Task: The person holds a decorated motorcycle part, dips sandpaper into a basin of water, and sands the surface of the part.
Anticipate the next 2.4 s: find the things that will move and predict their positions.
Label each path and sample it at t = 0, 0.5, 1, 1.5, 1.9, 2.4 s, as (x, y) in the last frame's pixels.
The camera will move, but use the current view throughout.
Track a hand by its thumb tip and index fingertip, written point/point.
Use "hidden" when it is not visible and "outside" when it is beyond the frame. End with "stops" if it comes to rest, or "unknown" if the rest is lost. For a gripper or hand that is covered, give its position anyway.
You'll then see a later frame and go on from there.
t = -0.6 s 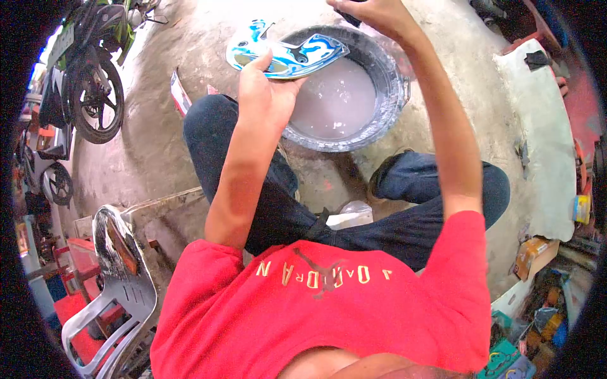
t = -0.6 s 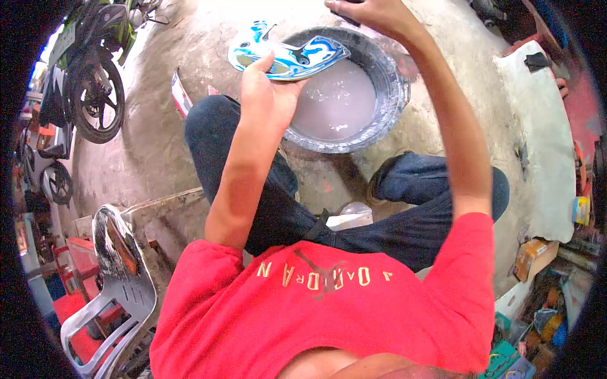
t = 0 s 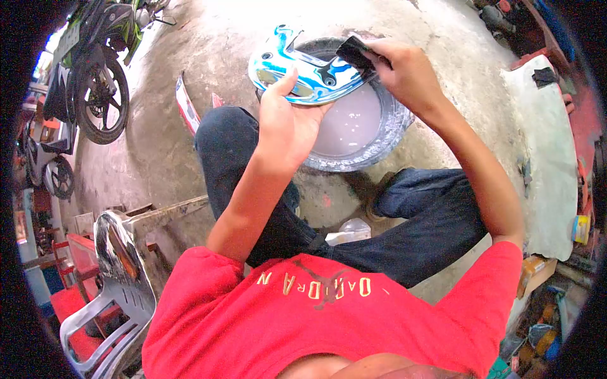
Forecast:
blue and white patterned motorcycle part: (305, 76) (320, 62) (318, 58) (318, 58) (315, 53) (312, 48)
dark piece of sandpaper: (356, 52) (345, 57) (377, 35) (361, 35) (340, 47) (338, 41)
left hand: (294, 64)/(307, 50) (310, 55)/(321, 41) (297, 48)/(312, 37) (300, 47)/(314, 35) (299, 44)/(317, 33) (295, 43)/(311, 30)
right hand: (367, 60)/(359, 46) (363, 74)/(352, 55) (377, 61)/(369, 38) (373, 49)/(360, 34) (358, 65)/(342, 44) (353, 68)/(340, 48)

